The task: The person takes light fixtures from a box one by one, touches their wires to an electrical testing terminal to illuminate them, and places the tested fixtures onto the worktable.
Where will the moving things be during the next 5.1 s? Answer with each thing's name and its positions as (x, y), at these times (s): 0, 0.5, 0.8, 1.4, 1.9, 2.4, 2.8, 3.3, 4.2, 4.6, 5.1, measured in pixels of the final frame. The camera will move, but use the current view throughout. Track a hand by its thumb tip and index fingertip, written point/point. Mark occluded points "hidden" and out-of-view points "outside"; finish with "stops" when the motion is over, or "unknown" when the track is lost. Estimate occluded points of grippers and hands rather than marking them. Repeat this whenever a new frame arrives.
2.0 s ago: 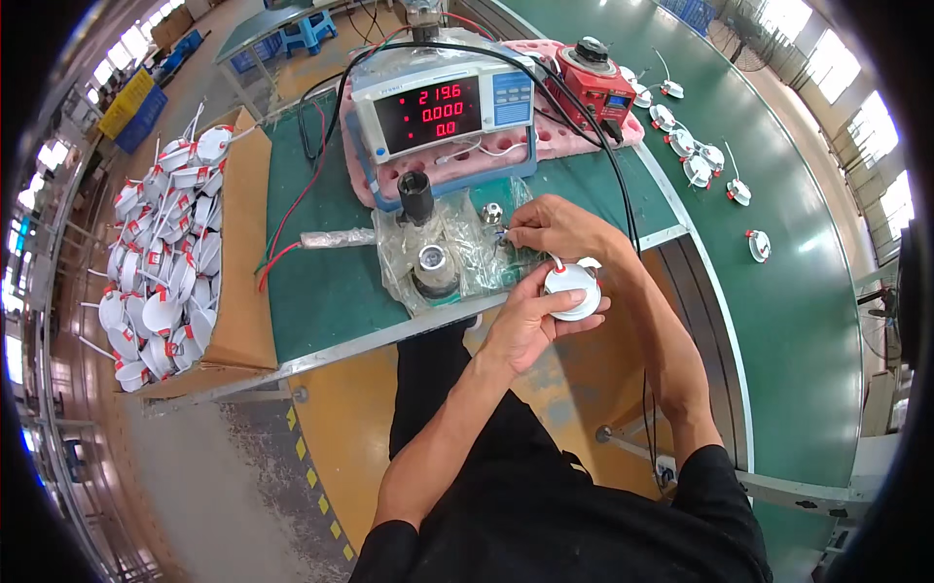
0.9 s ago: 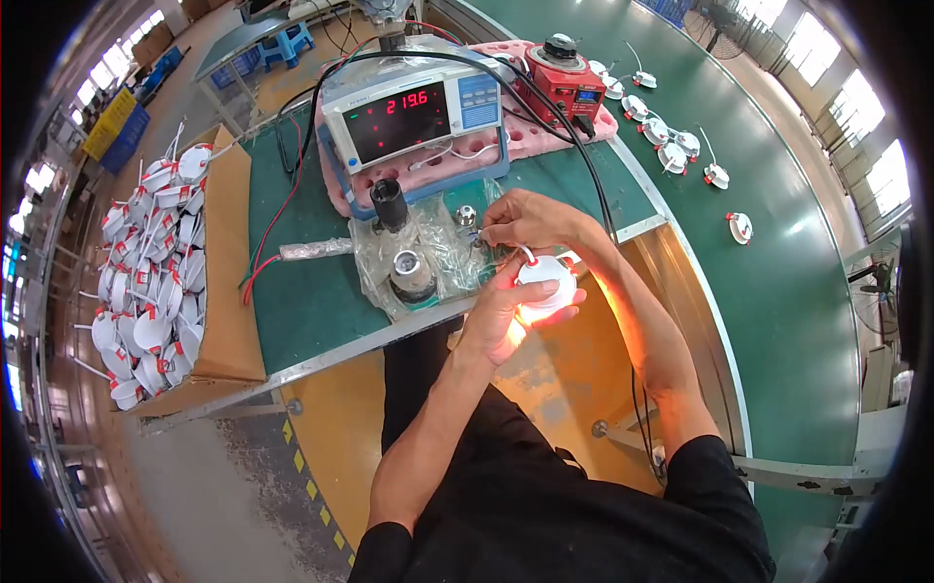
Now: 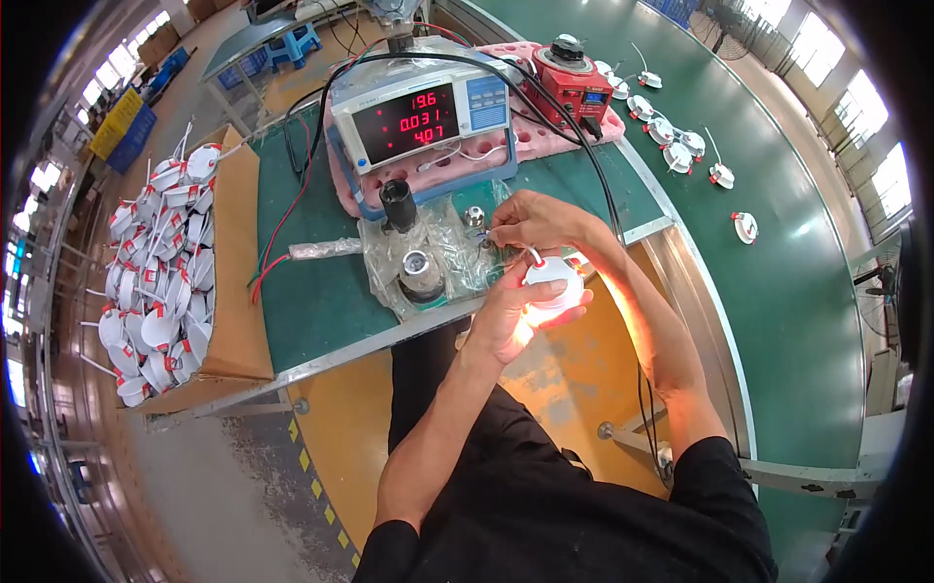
white round light fixture with red clips: (553, 286) (554, 287) (554, 286) (555, 288) (562, 292) (722, 214) (709, 204) stops
white round light fixture with red clips: hidden hidden hidden hidden hidden hidden hidden (183, 288) (380, 342) (517, 425) (514, 414)
left hand: (560, 284)/(565, 255) (560, 285)/(567, 255) (561, 284)/(567, 255) (562, 284)/(563, 259) (563, 285)/(563, 260) (484, 362)/(489, 335) (382, 375)/(381, 340) (190, 302)/(178, 282) (345, 343)/(353, 318) (496, 380)/(508, 373) (428, 346)/(434, 351)
right hand: (496, 239)/(507, 248) (495, 239)/(506, 247) (495, 239)/(507, 247) (497, 240)/(508, 247) (497, 238)/(506, 244) (742, 195)/(730, 197) (686, 240)/(674, 236) (569, 267)/(558, 271) (467, 379)/(448, 326) (460, 402)/(451, 381) (469, 379)/(464, 378)

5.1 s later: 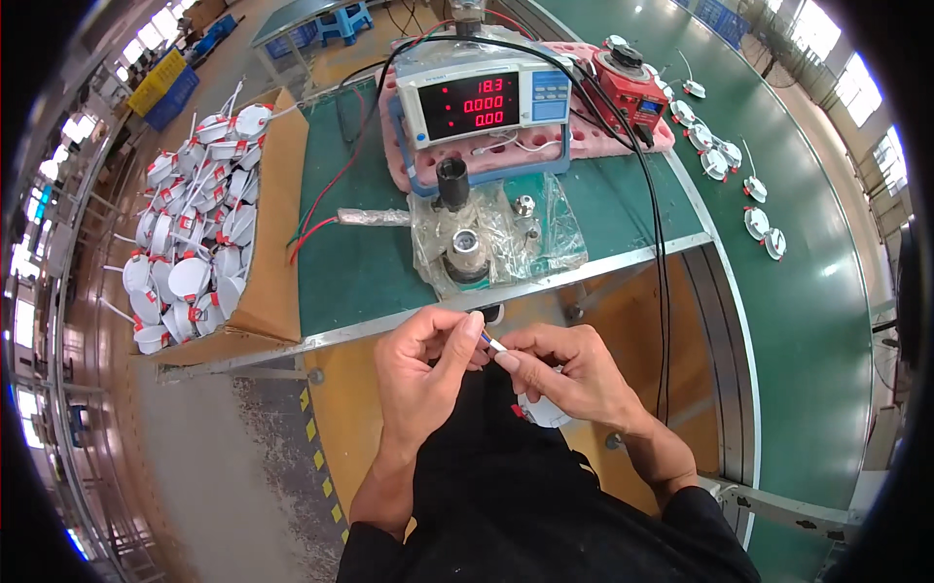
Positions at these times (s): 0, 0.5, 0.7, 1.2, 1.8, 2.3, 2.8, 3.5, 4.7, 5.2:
white round light fixture with red clips: (546, 402) (552, 370) (567, 360) (592, 305) (594, 300) (591, 301) (593, 301) (594, 301) (758, 273) (786, 296)
left hand: (472, 322)/(476, 329) (520, 340)/(517, 318) (571, 383)/(571, 332) (597, 315)/(604, 281) (599, 305)/(607, 278) (592, 306)/(598, 275) (596, 306)/(600, 276) (595, 305)/(602, 278) (261, 219)/(256, 191) (269, 142)/(248, 113)
right hand: (507, 361)/(500, 361) (559, 291)/(543, 301) (565, 267)/(547, 275) (543, 229)/(554, 248) (546, 229)/(555, 245) (541, 231)/(549, 246) (544, 231)/(553, 248) (543, 232)/(552, 248) (800, 240)/(793, 241) (747, 264)/(754, 251)

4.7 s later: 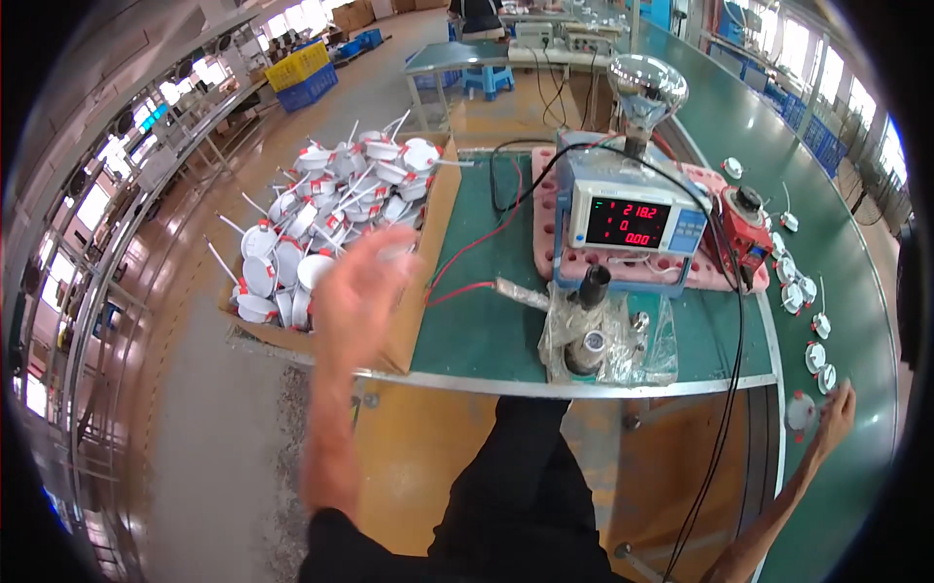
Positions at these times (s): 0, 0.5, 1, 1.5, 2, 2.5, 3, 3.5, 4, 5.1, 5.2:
white round light fixture with red clips: (801, 412) (816, 427) stops
white round light fixture with red clips: hidden hidden hidden hidden (330, 216) (365, 242) (254, 207) (586, 402) (624, 490) (626, 463) (623, 465)
white round light fixture with red clips: hidden (407, 158) (368, 198) (378, 206) stops
left hand: (412, 265)/(411, 235) (410, 183)/(395, 147) (380, 263)/(386, 244) (349, 261)/(347, 249) (346, 241)/(333, 221) (363, 271)/(354, 234) (270, 219)/(254, 196) (563, 417)/(584, 399) (623, 419)/(623, 414) (613, 486)/(618, 429) (612, 484)/(622, 428)
right hand: (844, 384)/(838, 384) (794, 403)/(803, 392) (759, 402)/(762, 390) (731, 390)/(729, 382) (721, 396)/(716, 391) (711, 392)/(707, 387) (701, 404)/(697, 399) (628, 419)/(627, 399) (633, 442)/(619, 439) (671, 387)/(645, 390) (667, 387)/(640, 390)

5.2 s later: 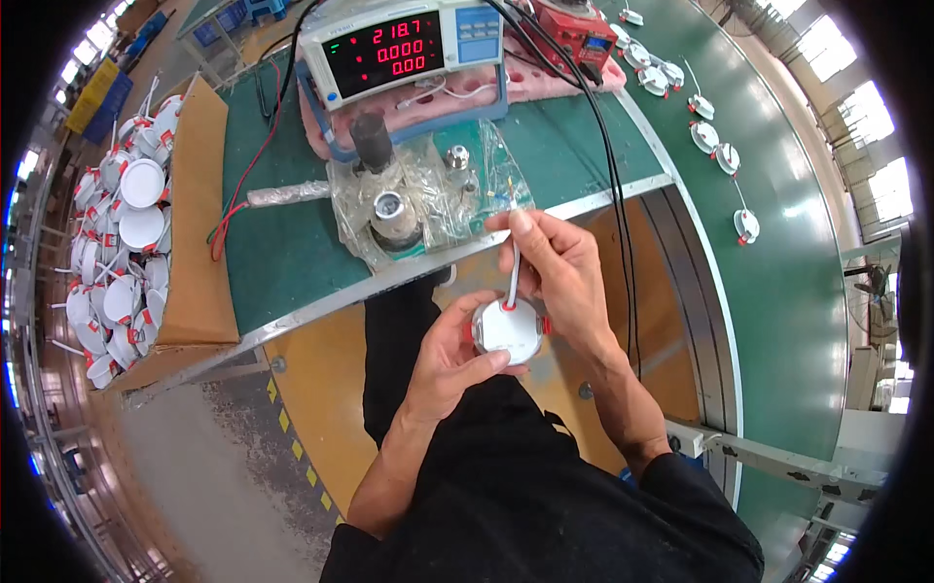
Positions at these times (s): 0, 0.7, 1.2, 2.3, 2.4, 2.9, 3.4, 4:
white round light fixture with red clips: (509, 331) (529, 266) stops
left hand: (508, 358)/(495, 283) (537, 276)/(539, 236) (535, 272)/(542, 234) (531, 269)/(533, 235) stops
right hand: (522, 217)/(490, 232) (489, 182)/(496, 199) (486, 181)/(500, 197) (483, 183)/(490, 195) stops

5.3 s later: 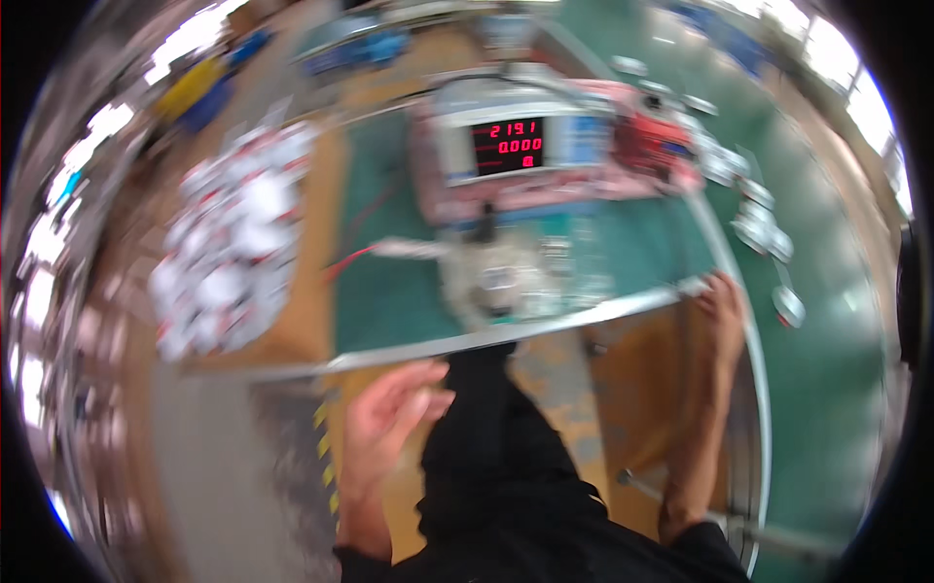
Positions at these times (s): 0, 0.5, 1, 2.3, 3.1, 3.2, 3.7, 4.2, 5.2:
white round light fixture with red clips: (267, 197) (267, 197) (251, 187) (558, 411) (609, 356) (606, 351) (605, 343) stops
left hand: (417, 396)/(423, 364) (232, 238)/(216, 215) (260, 213)/(244, 175) (517, 345)/(518, 348) (612, 365)/(620, 331) (611, 357)/(619, 325) (611, 349)/(621, 323) stops
right hand: (718, 283)/(715, 273) (642, 291)/(635, 283) (617, 321)/(607, 314) (548, 341)/(534, 347) (578, 272)/(579, 291) (573, 271)/(578, 288) (572, 269)/(573, 281) stops

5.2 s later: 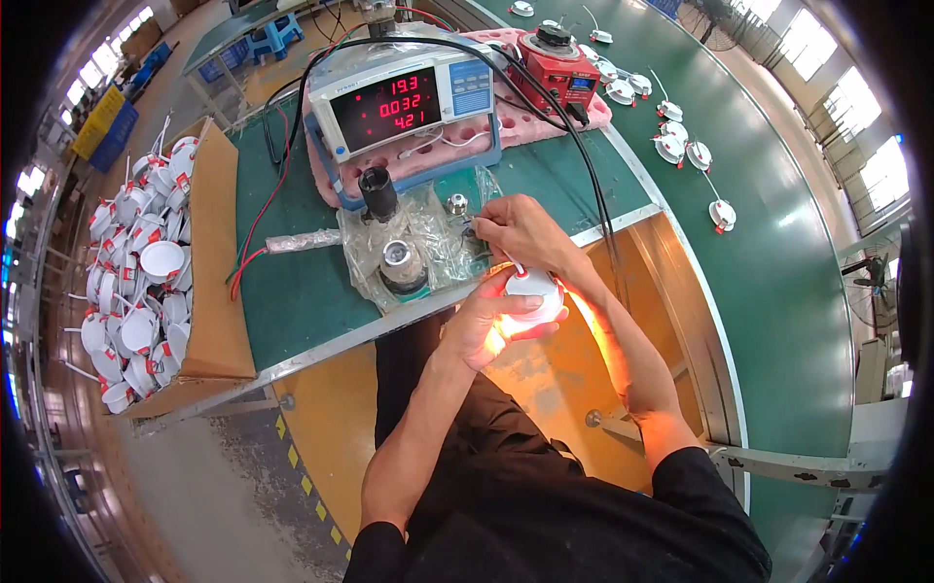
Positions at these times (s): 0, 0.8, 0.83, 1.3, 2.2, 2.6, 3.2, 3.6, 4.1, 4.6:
white round light fixture with red clips: (533, 297) (531, 297) (531, 297) (530, 297) (701, 187) (664, 166) stops
white round light fixture with red clips: (162, 259) (162, 259) (162, 259) (162, 259) (162, 259) (162, 259) (165, 253) (79, 278) (257, 350) (488, 394)
left hand: (534, 299)/(541, 268) (536, 299)/(543, 269) (536, 299)/(543, 269) (536, 299)/(543, 268) (486, 383)/(484, 342) (292, 383)/(281, 346) (155, 271)/(157, 230) (98, 290)/(104, 270) (460, 364)/(471, 365) (391, 341)/(409, 342)
right hand: (481, 227)/(485, 237) (483, 229)/(487, 238) (484, 229)/(488, 237) (482, 226)/(489, 238) (721, 178)/(710, 178) (691, 203)/(693, 192) (591, 211)/(581, 203) (526, 288)/(517, 269) (431, 401)/(413, 386) (441, 375)/(444, 375)

